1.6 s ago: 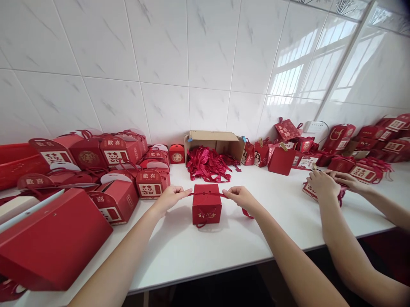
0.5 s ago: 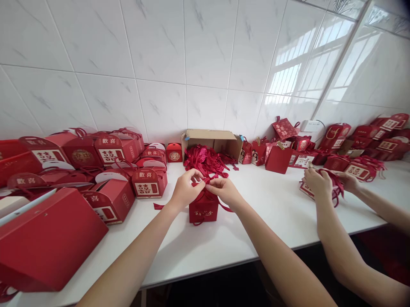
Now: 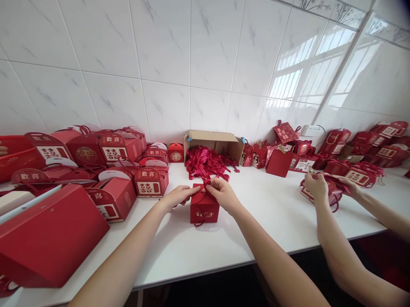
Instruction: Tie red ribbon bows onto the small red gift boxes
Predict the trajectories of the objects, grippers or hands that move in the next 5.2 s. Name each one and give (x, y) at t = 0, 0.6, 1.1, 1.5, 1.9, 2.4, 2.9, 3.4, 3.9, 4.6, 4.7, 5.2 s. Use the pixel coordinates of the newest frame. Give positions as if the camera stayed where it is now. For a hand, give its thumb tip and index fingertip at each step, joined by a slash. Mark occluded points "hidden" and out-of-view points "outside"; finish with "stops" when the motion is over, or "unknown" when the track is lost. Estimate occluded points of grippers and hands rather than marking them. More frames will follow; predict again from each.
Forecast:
small red gift box with gold emblem: (205, 207) (203, 210) (202, 210) (201, 210) (200, 210) (200, 211) (200, 211) (200, 211) (199, 213) (199, 225) stops
red satin ribbon: (204, 188) (198, 187) (206, 179) (202, 185) (201, 185) (202, 187) (201, 188) (202, 188) (205, 192) (198, 205) (199, 204) (194, 208)
left hand: (201, 188)/(190, 195) (215, 173)/(204, 184) (207, 176)/(208, 177) (201, 184)/(201, 183) (200, 183)/(197, 186) (201, 189)/(196, 188) (202, 188)/(195, 187) (199, 185)/(195, 185) (202, 192)/(202, 192) (197, 196)/(201, 197) stops
right hand: (204, 186)/(204, 187) (204, 191)/(202, 192) (203, 181)/(204, 194) (202, 184)/(205, 186) (203, 184)/(210, 185) (203, 184)/(212, 184) (203, 190)/(202, 189) (201, 188)/(200, 195) (205, 183)/(202, 196) (211, 198)/(205, 194) (209, 201)/(199, 194) (212, 207)/(196, 208)

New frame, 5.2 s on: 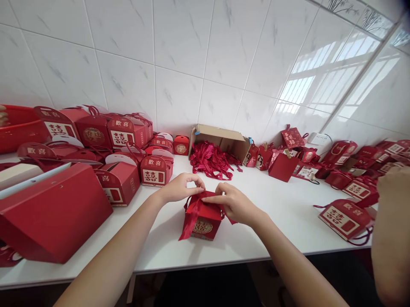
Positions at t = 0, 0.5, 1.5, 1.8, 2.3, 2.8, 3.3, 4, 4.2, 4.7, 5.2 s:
red satin ribbon: (200, 200) (199, 202) (205, 197) (209, 196) (209, 195) (211, 194) (212, 194) (213, 195) (213, 195) (212, 195) (206, 195)
left hand: (205, 189)/(205, 190) (205, 188)/(203, 194) (214, 188)/(211, 191) (216, 190)/(212, 193) (216, 190)/(208, 191) (215, 190)/(206, 190) (214, 195)/(206, 192) (213, 196)/(202, 191) (213, 197)/(201, 191) (212, 197)/(203, 192) (202, 171)/(203, 185)
right hand: (218, 202)/(202, 201) (216, 202)/(200, 195) (221, 195)/(210, 193) (222, 189)/(218, 189) (220, 188)/(218, 191) (221, 191)/(219, 194) (225, 187)/(222, 190) (225, 191)/(219, 191) (227, 193)/(221, 193) (227, 196)/(222, 196) (215, 231)/(226, 187)

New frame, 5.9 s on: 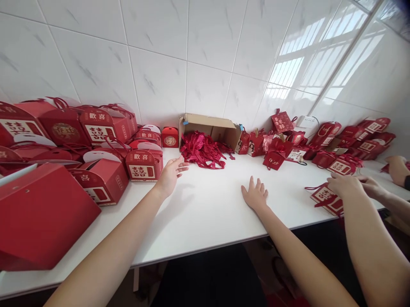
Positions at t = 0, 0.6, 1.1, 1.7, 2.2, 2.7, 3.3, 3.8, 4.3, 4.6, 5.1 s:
small red gift box with white label: (144, 165) (144, 165) (144, 165) (144, 165) (144, 165) (144, 165) (147, 165) (177, 166) (179, 168) stops
red satin ribbon: hidden hidden (195, 169) (188, 175) (189, 176) (192, 170) (192, 172) (207, 166) (209, 168) (208, 168) (205, 163)
left hand: (183, 156)/(182, 161) (195, 181)/(192, 180) (195, 186)/(195, 177) (189, 180)/(188, 177) (190, 177)/(186, 183) (189, 176)/(185, 184) (163, 164)/(149, 151) (178, 169)/(181, 162) (173, 166)/(169, 173) (165, 167)/(164, 161) (178, 168)/(178, 154)
right hand: (244, 187)/(253, 178) (205, 172)/(204, 164) (200, 172)/(198, 173) (192, 177)/(187, 171) (193, 172)/(194, 176) (197, 171)/(198, 164) (198, 174)/(195, 175) (209, 163)/(206, 161) (210, 160)/(210, 161) (211, 159)/(212, 161) (208, 160)/(209, 163)

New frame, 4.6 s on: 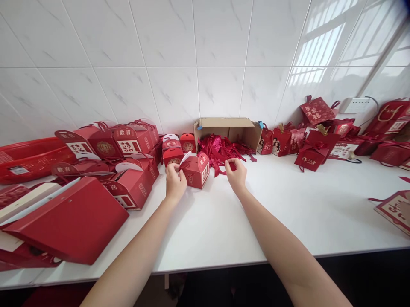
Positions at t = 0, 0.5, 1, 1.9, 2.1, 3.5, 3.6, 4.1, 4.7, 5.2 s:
small red gift box with white label: (195, 171) (197, 170) (196, 171) (200, 173) (200, 173) (199, 165) (199, 166) (202, 169) stops
red satin ribbon: (224, 171) (219, 167) (218, 167) (216, 168) (216, 168) (215, 168) (213, 167) stops
left hand: (181, 172)/(180, 167) (193, 173)/(191, 160) (199, 176)/(197, 162) (202, 178)/(205, 167) (203, 180)/(209, 169) (197, 176)/(206, 170) (199, 177)/(209, 172) (203, 183)/(217, 180) stops
right hand: (227, 162)/(227, 164) (223, 163)/(224, 166) (222, 165)/(223, 168) (218, 165)/(219, 168) (216, 165)/(216, 167) (217, 162)/(216, 166) (214, 163)/(214, 167) (213, 166)/(211, 169) (214, 165)/(214, 168) (215, 165)/(215, 168)

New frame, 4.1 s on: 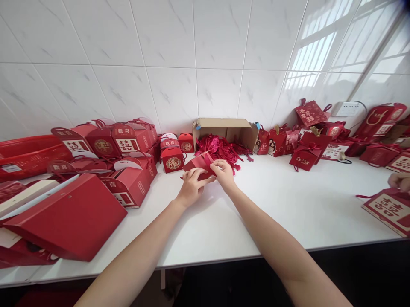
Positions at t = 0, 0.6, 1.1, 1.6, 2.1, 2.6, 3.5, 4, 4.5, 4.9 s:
small red gift box with white label: (201, 168) (201, 168) (203, 170) (204, 170) (206, 171) (207, 172) (200, 170) (193, 167) (191, 171) (191, 171)
red satin ribbon: (209, 162) (210, 162) (212, 164) (214, 163) (217, 166) (221, 173) (196, 152) (206, 157) (198, 158) (191, 157)
left hand: (201, 181)/(215, 179) (202, 182)/(216, 180) (202, 182)/(215, 182) (203, 184)/(216, 183) (207, 186)/(219, 187) (209, 187)/(220, 189) (187, 149)/(188, 150) (196, 148)/(195, 150) unknown
right hand: (211, 165)/(210, 168) (213, 164)/(212, 167) (214, 164)/(213, 167) (215, 162)/(215, 165) (217, 161)/(219, 152) (218, 163)/(214, 160) (197, 145)/(203, 153) (197, 137)/(190, 142) (209, 170)/(211, 165) (216, 163)/(228, 167)

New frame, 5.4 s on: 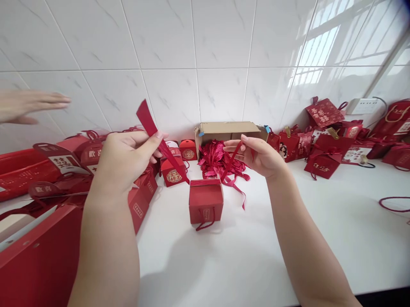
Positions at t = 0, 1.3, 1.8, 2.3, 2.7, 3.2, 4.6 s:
small red gift box with white label: (206, 201) (211, 212) stops
red satin ribbon: (204, 182) (207, 191) (212, 150) (205, 159) (204, 155) (209, 186) (210, 200)
left hand: (164, 135)/(167, 143) (183, 133)/(184, 138) (209, 152)/(201, 149) (205, 155)/(194, 148) (205, 146)/(202, 148) (162, 180)/(165, 178) (204, 201)/(197, 198)
right hand: (242, 136)/(238, 152) (243, 128)/(243, 125) (223, 143)/(218, 141) (216, 156)/(208, 159) (219, 156)/(204, 155) (257, 180)/(257, 188) (218, 212)/(228, 204)

